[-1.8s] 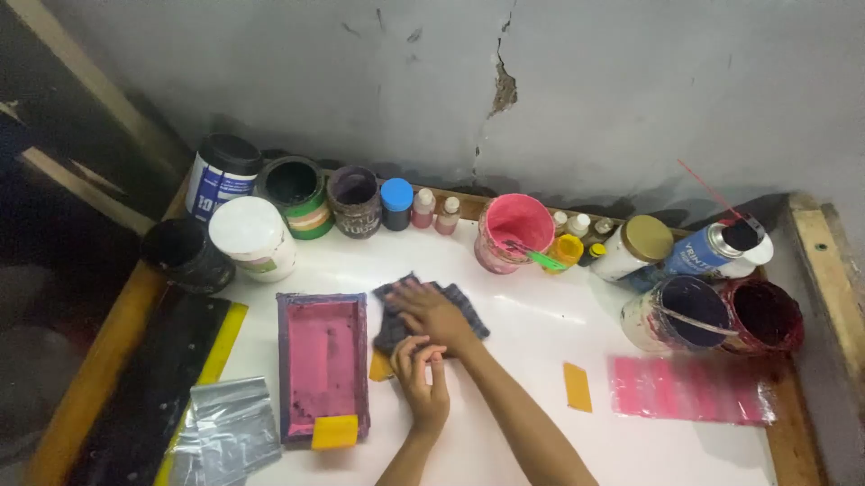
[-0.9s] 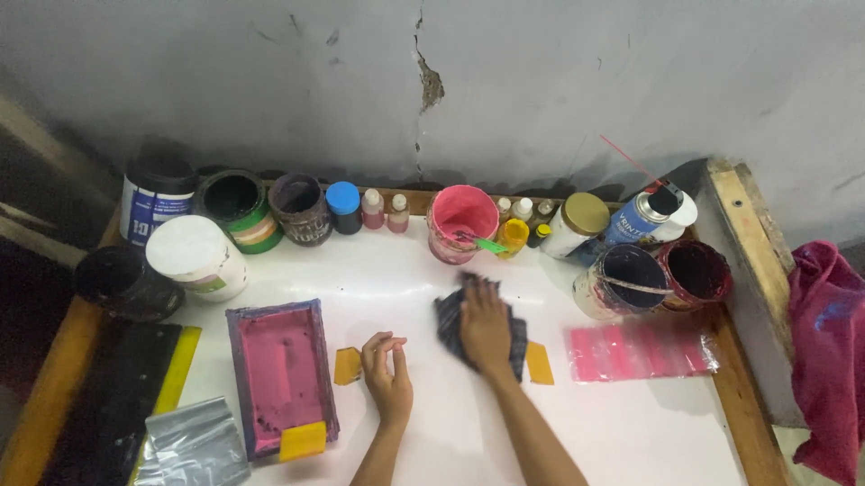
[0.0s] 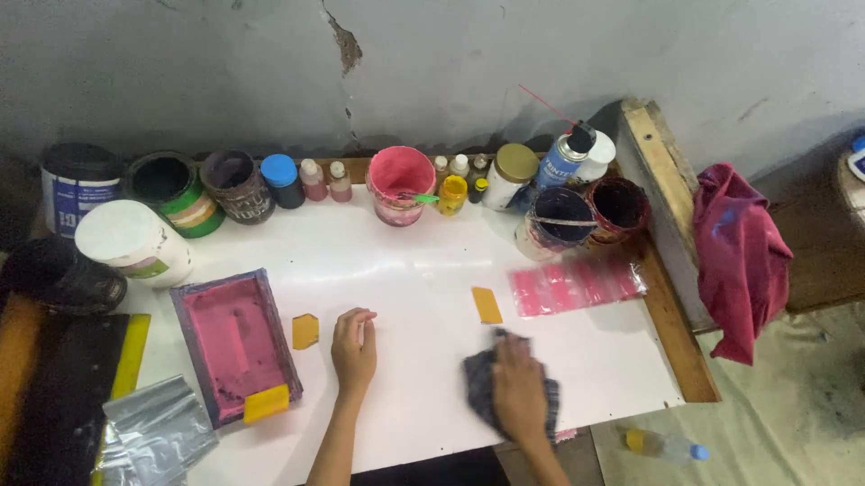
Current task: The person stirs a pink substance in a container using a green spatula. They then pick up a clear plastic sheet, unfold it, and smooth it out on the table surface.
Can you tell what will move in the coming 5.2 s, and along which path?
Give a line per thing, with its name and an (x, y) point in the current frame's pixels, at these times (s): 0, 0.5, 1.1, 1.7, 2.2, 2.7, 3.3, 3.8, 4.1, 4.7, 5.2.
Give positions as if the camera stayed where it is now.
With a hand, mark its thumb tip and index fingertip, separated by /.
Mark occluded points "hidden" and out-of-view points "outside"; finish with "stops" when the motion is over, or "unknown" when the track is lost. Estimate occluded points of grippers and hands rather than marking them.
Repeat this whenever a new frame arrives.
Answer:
dark plaid cloth: (511, 392) (454, 396) (571, 380) (584, 363) stops
tub of pink ink: (401, 185) (401, 185) (401, 185) (401, 185) (392, 192) (401, 232) (379, 307) (391, 293) (390, 299) (390, 302) (400, 305)
green-handled spatula: (418, 198) (418, 198) (418, 198) (418, 198) (384, 208) (418, 251) (387, 345) (399, 328) (406, 317) (411, 317) (420, 317)
left hand: (366, 322)/(375, 317) (377, 327)/(385, 325) (388, 310)/(381, 296) (385, 244)/(370, 232) (393, 246)/(361, 209) (413, 270)/(374, 240) (416, 331)/(369, 283) (423, 318)/(365, 273) (421, 326)/(368, 278) (423, 325)/(373, 272) (432, 327)/(387, 275)
right hand: (497, 365)/(502, 338) (427, 374)/(442, 340) (562, 356)/(564, 336) (412, 250)/(429, 224) (406, 242)/(428, 201) (398, 262)/(412, 224) (445, 316)/(434, 294) (412, 348)/(410, 325) (426, 336)/(418, 318) (434, 334)/(423, 316) (447, 340)/(434, 318)

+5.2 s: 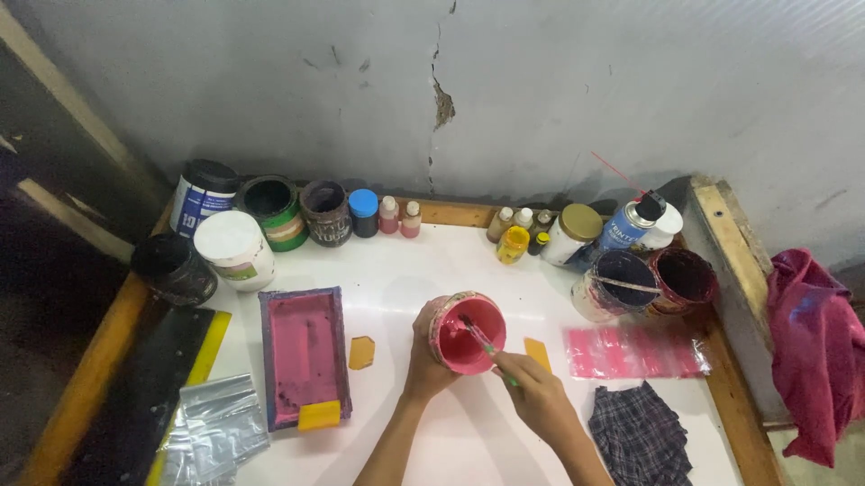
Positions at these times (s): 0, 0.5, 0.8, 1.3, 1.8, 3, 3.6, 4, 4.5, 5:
green-handled spatula: (487, 346) (493, 339) (487, 368) (500, 362) (502, 358) (492, 309) (472, 322) (495, 326) (464, 333) (473, 345)
left hand: (489, 360)/(455, 303) (490, 360)/(456, 302) (489, 365)/(447, 312) (487, 356)/(453, 304) (487, 359)/(452, 302) (497, 367)/(450, 306) (485, 390)/(457, 323) (484, 367)/(444, 306) (476, 382)/(442, 318) (481, 375)/(449, 309)
right hand: (500, 377)/(491, 353) (514, 376)/(505, 354) (504, 395)/(498, 378) (526, 365)/(514, 363) (538, 378)/(528, 373) (498, 296)/(493, 297) (475, 326)/(466, 326) (496, 326)/(495, 322) (469, 344)/(461, 333) (481, 365)/(473, 351)

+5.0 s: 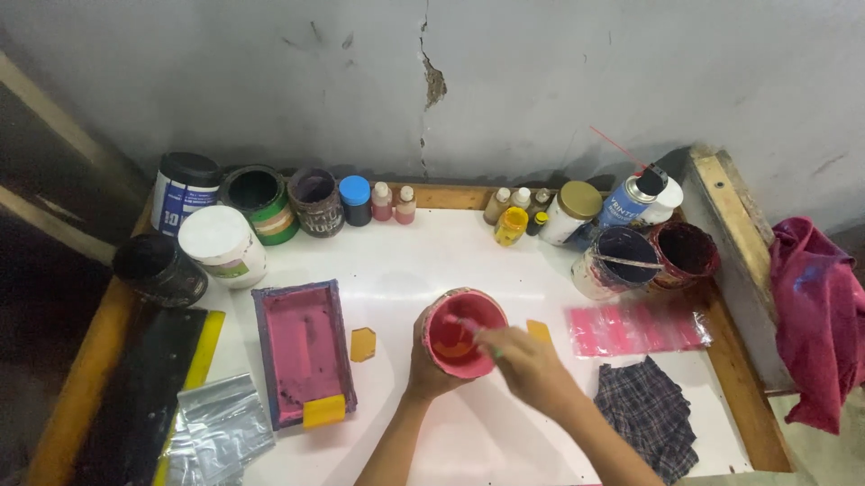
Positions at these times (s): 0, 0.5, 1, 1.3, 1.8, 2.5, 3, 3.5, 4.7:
tub of pink ink: (464, 333) (461, 337) (463, 339) (463, 334) (462, 330) (451, 329) (457, 334) (450, 319) (473, 338)
green-handled spatula: (477, 335) (469, 351) (478, 349) (482, 343) (486, 343) (475, 367) (496, 354) (505, 350) (515, 344)
left hand: (487, 366)/(452, 300) (480, 364)/(458, 308) (482, 364)/(459, 308) (486, 360)/(444, 304) (481, 348)/(438, 314) (467, 343)/(422, 321) (483, 352)/(442, 302) (480, 343)/(432, 291) (490, 368)/(453, 310)
right hand: (486, 355)/(477, 342) (499, 385)/(471, 377) (518, 390)/(484, 377) (511, 382)/(490, 374) (506, 377)/(495, 361) (502, 375)/(491, 370) (528, 362)/(516, 358) (559, 378)/(543, 370) (531, 357)/(526, 347)

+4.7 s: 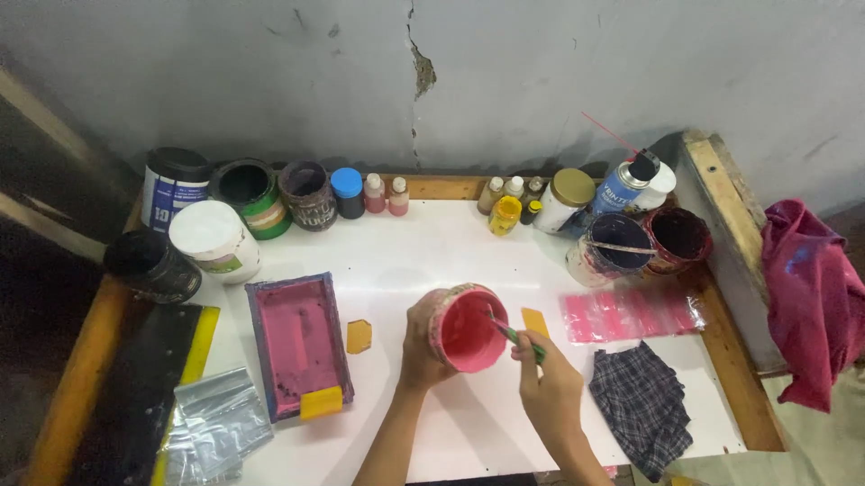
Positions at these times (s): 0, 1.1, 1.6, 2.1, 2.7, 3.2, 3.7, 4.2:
tub of pink ink: (466, 327) (464, 340) (459, 329) (460, 329) (460, 325) (459, 325) (453, 313) (446, 308)
green-handled spatula: (508, 332) (478, 350) (472, 352) (479, 356) (488, 357) (494, 343) (498, 341) (511, 337)
left hand: (484, 356)/(446, 300) (478, 374)/(453, 309) (474, 363)/(435, 304) (481, 357)/(442, 302) (481, 348)/(442, 312) (479, 337)/(437, 304) (479, 338)/(430, 293) (476, 336)/(427, 284)
right hand: (524, 344)/(519, 335) (502, 395)/(484, 376) (498, 391)/(489, 383) (507, 391)/(498, 384) (514, 365)/(501, 356) (530, 356)/(520, 354) (548, 363)/(536, 358) (564, 374)/(554, 361)

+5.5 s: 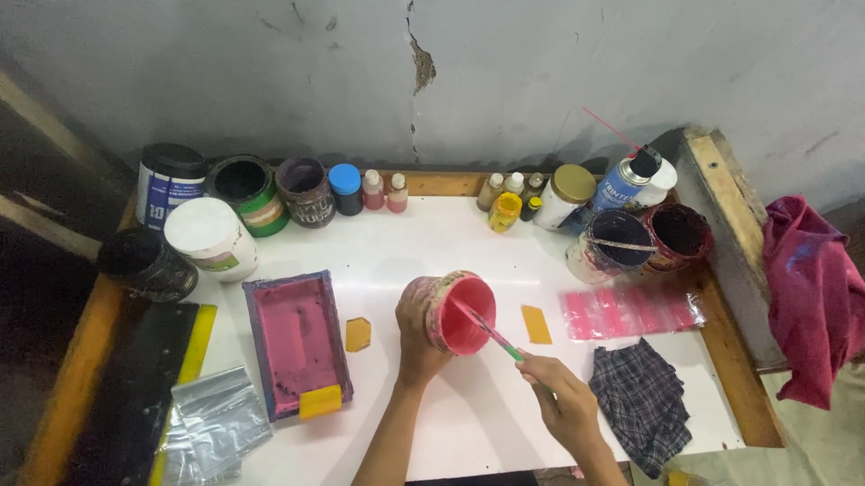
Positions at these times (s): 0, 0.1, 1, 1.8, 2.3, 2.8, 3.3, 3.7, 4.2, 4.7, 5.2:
tub of pink ink: (456, 313) (457, 318) (460, 318) (450, 311) (465, 322) (481, 332) (484, 344) (462, 321) (463, 333) (457, 326) (454, 325)
green-handled spatula: (497, 337) (500, 333) (517, 349) (529, 335) (516, 318) (501, 294) (485, 309) (492, 290) (467, 320) (469, 333) (465, 337)
left hand: (479, 332)/(441, 289) (479, 337)/(446, 292) (476, 329)/(442, 305) (466, 326)/(435, 304) (482, 338)/(444, 307) (505, 365)/(467, 299) (490, 390)/(478, 317) (489, 356)/(440, 291) (487, 381)/(440, 299) (481, 358)/(442, 299) (474, 358)/(425, 297)
right hand: (530, 377)/(519, 367) (530, 370)/(519, 353) (546, 366)/(541, 351) (568, 356)/(565, 340) (532, 310)/(529, 313) (498, 284)/(496, 287) (481, 302)/(476, 306) (492, 288)/(492, 286) (474, 323)/(464, 322) (475, 352)/(464, 330) (490, 377)/(474, 371)

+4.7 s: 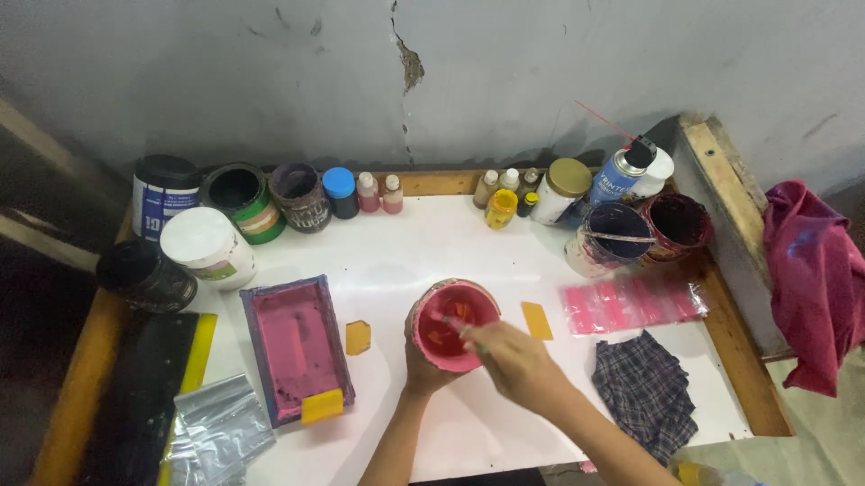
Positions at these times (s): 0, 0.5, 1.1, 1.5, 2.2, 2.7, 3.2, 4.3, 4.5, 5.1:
tub of pink ink: (454, 325) (451, 324) (450, 321) (448, 297) (445, 197) stops
green-handled spatula: (465, 332) (462, 336) (468, 357) (496, 297) (487, 189) (480, 193) stops
stack of clear plastic sheets: (222, 427) (222, 427) (222, 427) (222, 427) (222, 427) (222, 427) (222, 427) (228, 417) (234, 418) (160, 476)
left hand: (479, 357)/(438, 299) (473, 357)/(421, 297) (476, 348)/(429, 297) (484, 317)/(435, 269) (466, 223)/(425, 190) (456, 285)/(442, 268) (454, 381)/(459, 376) (217, 394)/(194, 402) (211, 398)/(199, 404) outside
right hand: (472, 351)/(460, 330) (488, 375)/(472, 370) (500, 378)/(491, 368) (529, 315)/(538, 294) (471, 334)/(481, 307) (457, 302)/(467, 278) (473, 351)/(471, 334) (402, 414)/(397, 404) (397, 414)/(391, 403) (409, 408)/(399, 398)

